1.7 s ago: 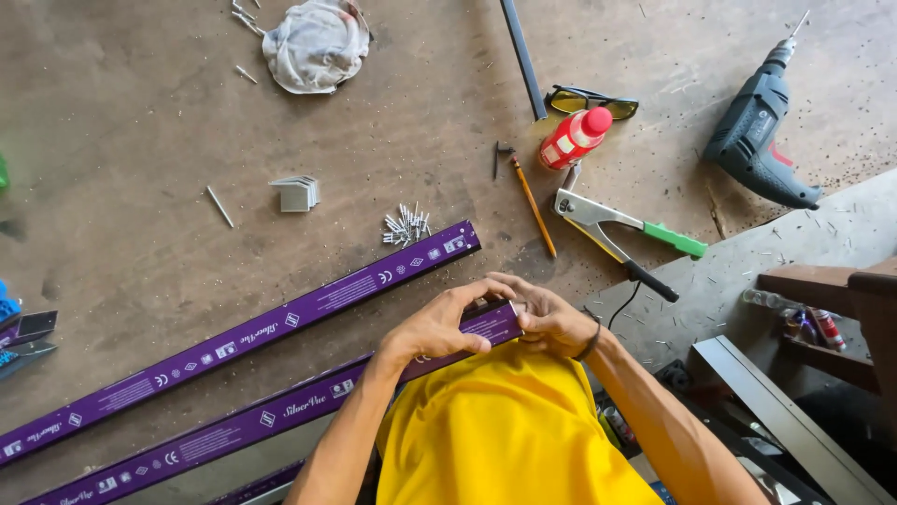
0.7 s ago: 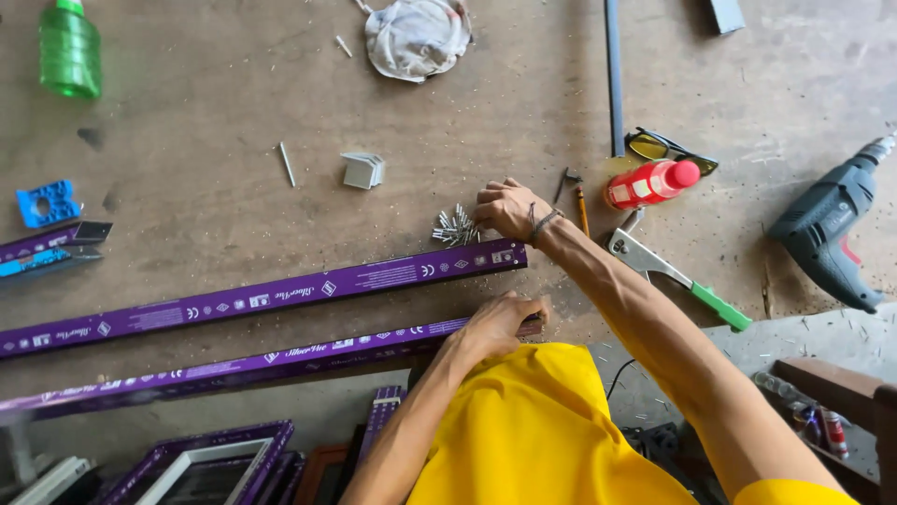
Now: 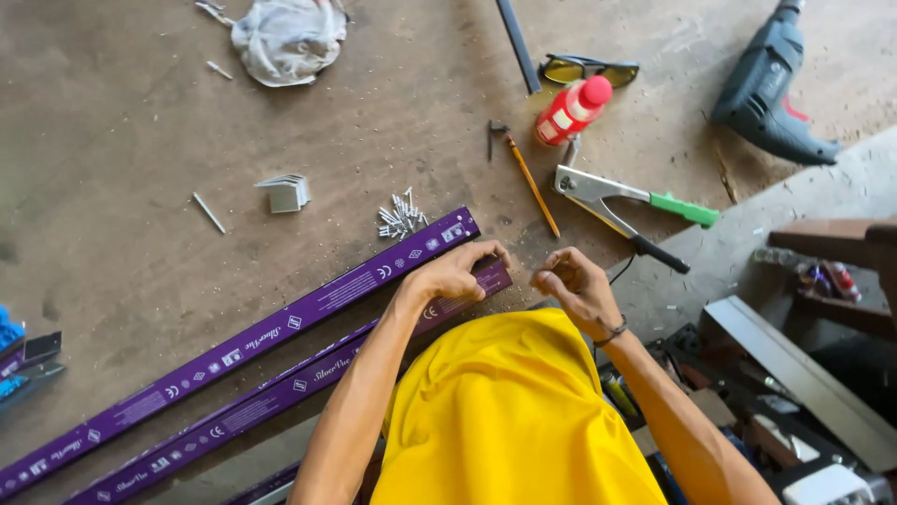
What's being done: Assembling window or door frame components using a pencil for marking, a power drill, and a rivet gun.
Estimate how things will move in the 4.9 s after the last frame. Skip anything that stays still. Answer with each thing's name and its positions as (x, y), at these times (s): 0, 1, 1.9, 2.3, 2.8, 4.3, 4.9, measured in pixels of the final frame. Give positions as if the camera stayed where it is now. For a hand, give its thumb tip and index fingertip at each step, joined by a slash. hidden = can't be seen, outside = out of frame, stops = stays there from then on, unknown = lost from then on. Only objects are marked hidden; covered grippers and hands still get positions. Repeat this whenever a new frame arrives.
purple aluminium frame profile: (280, 394) (303, 386) (302, 385) (306, 383) (304, 383) (346, 360) (367, 350)
rivet gun with green and black handles: (619, 205) (619, 205) (619, 205) (619, 205) (616, 203) (602, 332) (637, 325)
small metal angle bracket: hidden hidden hidden hidden hidden (521, 266) (519, 288)
silver blind rivet: (540, 271) (513, 285) (509, 284) (508, 281) (502, 279) (512, 277) (520, 308)
left hand: (483, 298)/(510, 265) (488, 298)/(515, 269) (492, 296)/(514, 271) (494, 293)/(515, 268) (491, 295)/(515, 268) (503, 288)/(523, 262) (486, 303)/(529, 275)
right hand: (543, 274)/(539, 264) (523, 290)/(517, 290) (511, 290)/(508, 290) (507, 286)/(508, 291) (607, 235)/(623, 220) (629, 375)/(607, 318) (636, 367)/(625, 343)

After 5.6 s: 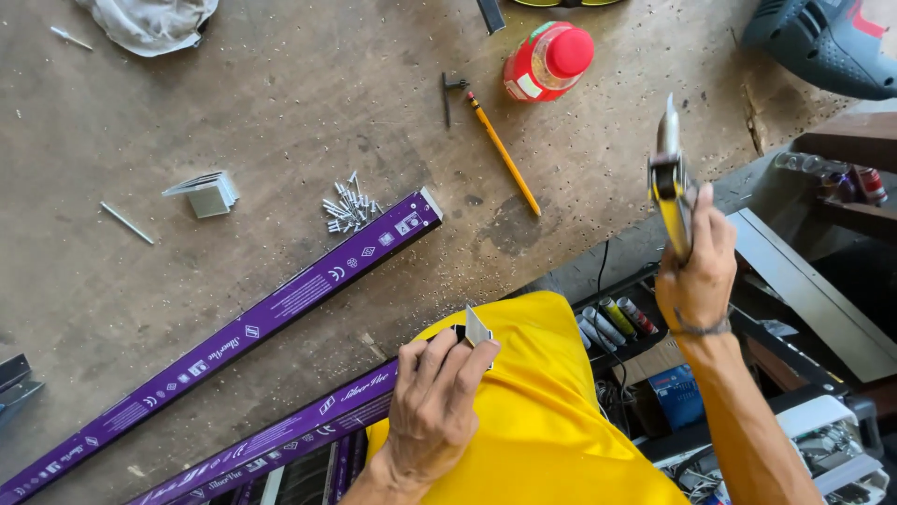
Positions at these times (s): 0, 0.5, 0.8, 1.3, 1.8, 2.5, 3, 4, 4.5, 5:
purple aluminium frame profile: (311, 425) (287, 424) (262, 445) (237, 485) (244, 486) (255, 473) (272, 425) (273, 406) stops
rivet gun with green and black handles: (673, 203) (686, 124) (686, 131) stops
small metal angle bracket: (476, 330) (483, 324) (482, 314) (488, 339) (493, 342) (481, 311) (499, 270) (529, 294) (520, 300) (542, 254)
silver blind rivet: (484, 349) (483, 356) (475, 352) (474, 379) (480, 382) hidden hidden hidden hidden hidden
left hand: (454, 361)/(490, 344) (449, 352)/(488, 312) (459, 353)/(490, 295) (461, 382)/(494, 331) (462, 385)/(494, 340) (463, 377)/(494, 295) (469, 319)/(477, 264) (545, 330)/(507, 293) (518, 324)/(504, 296) (481, 276)/(460, 247)
right hand: (684, 240)/(714, 190) (673, 169)/(714, 109) (533, 276)/(518, 239) (494, 331)/(476, 310) (489, 343)/(468, 310) (486, 321)/(459, 288) (511, 261)/(494, 237) (554, 287)/(548, 264) (540, 310)/(518, 266) (554, 259)/(545, 228)

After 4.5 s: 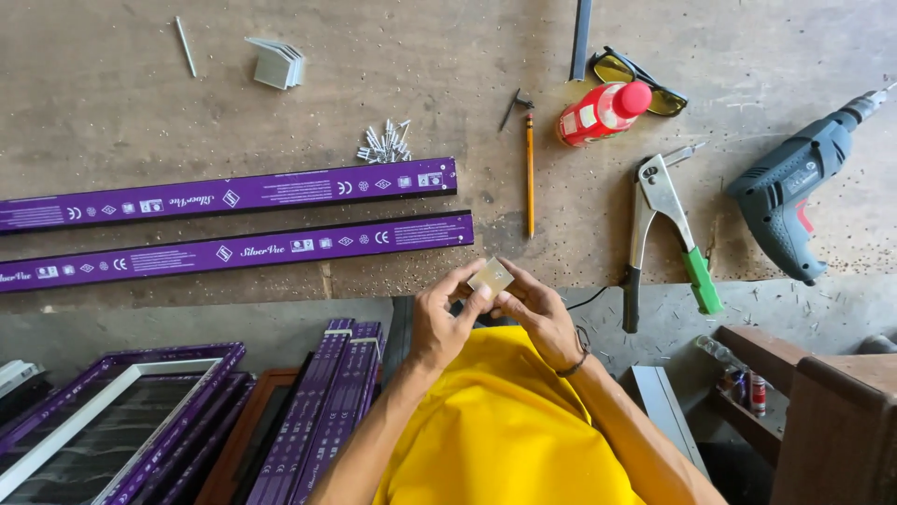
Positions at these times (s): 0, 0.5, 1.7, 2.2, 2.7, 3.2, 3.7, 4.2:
purple aluminium frame profile: (231, 254) (227, 255) (195, 278) (212, 288) (230, 296) (230, 300) (213, 310) (212, 326)
small metal angle bracket: (491, 279) (522, 258) (491, 257) (481, 286) (488, 299) (487, 308) (494, 322) (490, 349)
left hand: (484, 291)/(483, 264) (461, 257)/(459, 221) (458, 307)/(474, 233) (449, 314)/(496, 272) (449, 319)/(504, 293) (452, 324)/(499, 301) (442, 352)/(496, 329) (452, 378)/(487, 349)
right hand: (501, 298)/(499, 259) (531, 265)/(534, 240) (508, 265)/(504, 235) (476, 300)/(470, 244) (483, 314)/(467, 266) (482, 319)/(465, 268) (496, 350)/(464, 278) (502, 377)/(451, 298)

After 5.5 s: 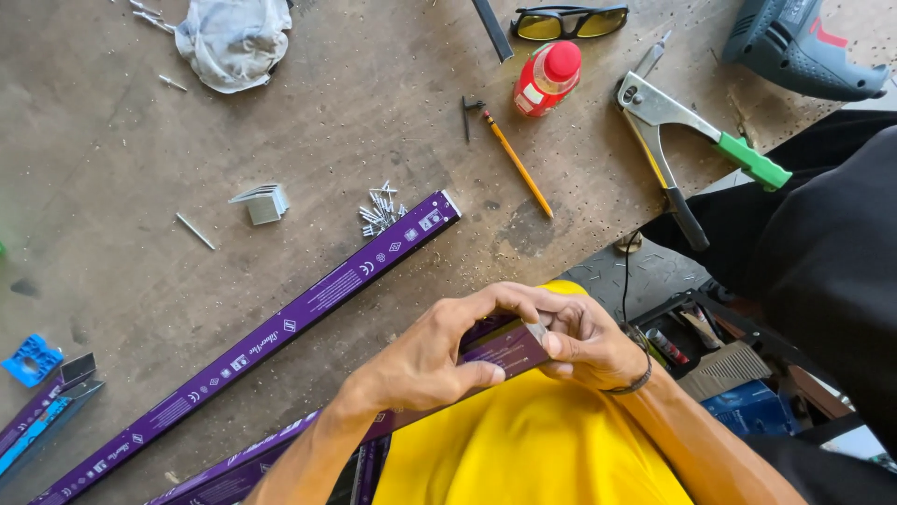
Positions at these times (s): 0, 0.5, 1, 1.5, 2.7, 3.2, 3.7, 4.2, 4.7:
purple aluminium frame profile: (287, 449) (307, 444) (297, 447) (375, 439) (308, 426) (254, 411) (349, 384) (241, 456) (249, 456)
small metal angle bracket: (537, 334) (539, 332) (541, 336) (557, 404) (540, 389) (517, 283) (522, 277) (524, 290) (531, 305)
left hand: (499, 373)/(534, 325) (499, 387)/(540, 343) (498, 389)/(537, 344) (547, 435)/(557, 428) (546, 405)/(543, 423) (485, 318)/(514, 269) (493, 319)/(519, 265) (493, 333)/(524, 283) (495, 342)/(527, 298)
right hand: (545, 345)/(503, 288) (554, 356)/(495, 301) (554, 351)/(499, 301) (576, 398)/(500, 370) (555, 379)/(499, 373) (529, 298)/(495, 260) (534, 293)/(506, 256) (540, 307)/(513, 267) (544, 320)/(517, 273)

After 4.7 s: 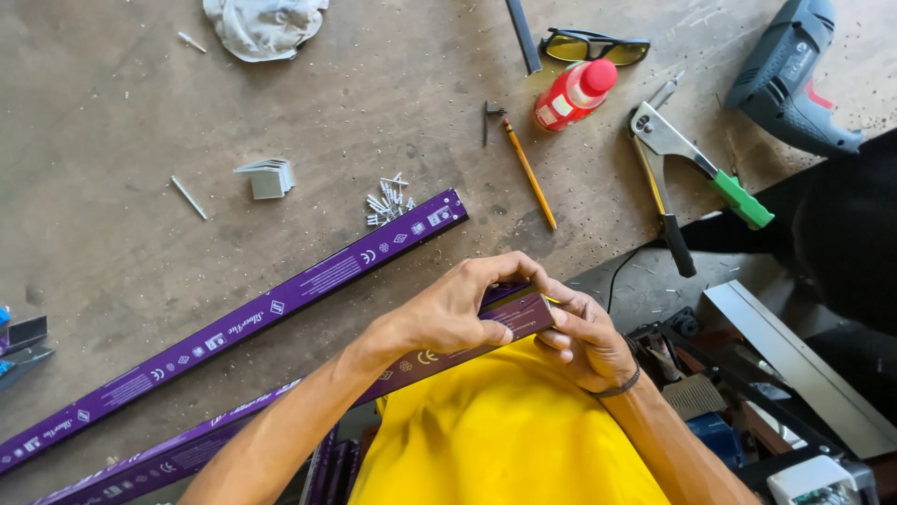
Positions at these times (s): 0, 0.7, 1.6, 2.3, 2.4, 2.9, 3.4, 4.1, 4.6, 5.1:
purple aluminium frame profile: (252, 421) (269, 412) (311, 420) (331, 425) (326, 420) (265, 386) (241, 399) (270, 376) (275, 379) (272, 383)
small metal angle bracket: (547, 302) (543, 295) (557, 333) (569, 371) (564, 360) (519, 261) hidden hidden hidden hidden
silver blind rivet: hidden hidden hidden hidden hidden hidden (390, 181) (452, 224) (505, 260) (495, 267)
left hand: (512, 332)/(549, 291) (510, 324)/(544, 284) (518, 373)/(569, 312) (582, 388)/(570, 405) (575, 382)/(577, 380) (492, 308)/(522, 248) (495, 297)/(514, 236) (492, 289)/(516, 249) stops
right hand: (554, 319)/(530, 272) (550, 310)/(523, 270) (570, 310)/(539, 267) (582, 355)/(530, 325) (573, 344)/(530, 304) (570, 213)/(567, 200) (392, 186)/(384, 181) (496, 184)/(490, 179) (516, 262)/(511, 257) (498, 274)/(493, 274)

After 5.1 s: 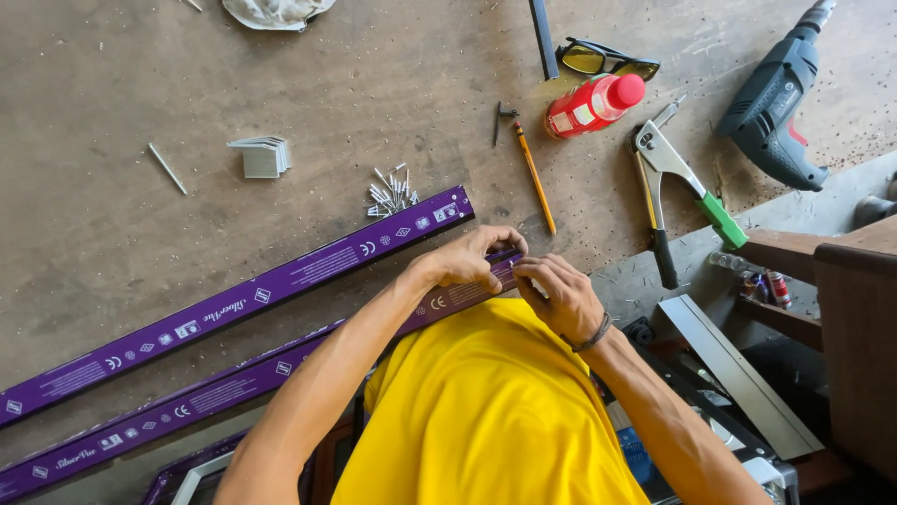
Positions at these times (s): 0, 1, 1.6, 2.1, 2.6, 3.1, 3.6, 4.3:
purple aluminium frame profile: (266, 376) (268, 368) (324, 360) (354, 350) (306, 344) (295, 357) (289, 361) (284, 365)
rivet gun with green and black handles: (670, 180) (670, 180) (670, 180) (671, 181) (727, 237) (677, 219) (689, 178) (670, 270)
small metal angle bracket: hidden (526, 259) (529, 271) (531, 281) (520, 244) hidden hidden hidden
left hand: (500, 291)/(527, 253) (494, 281)/(534, 251) (493, 288)/(535, 267) (492, 300)/(540, 273) (493, 272)/(518, 234) (496, 276)/(520, 239) (497, 280)/(519, 242) (495, 283)/(518, 248)
right hand: (514, 273)/(511, 274) (523, 289)/(536, 264) (540, 290)/(547, 285) (636, 220)/(660, 201) (684, 265)/(728, 260) (653, 239)/(668, 267) (677, 205)/(697, 184) (677, 298)/(656, 265)

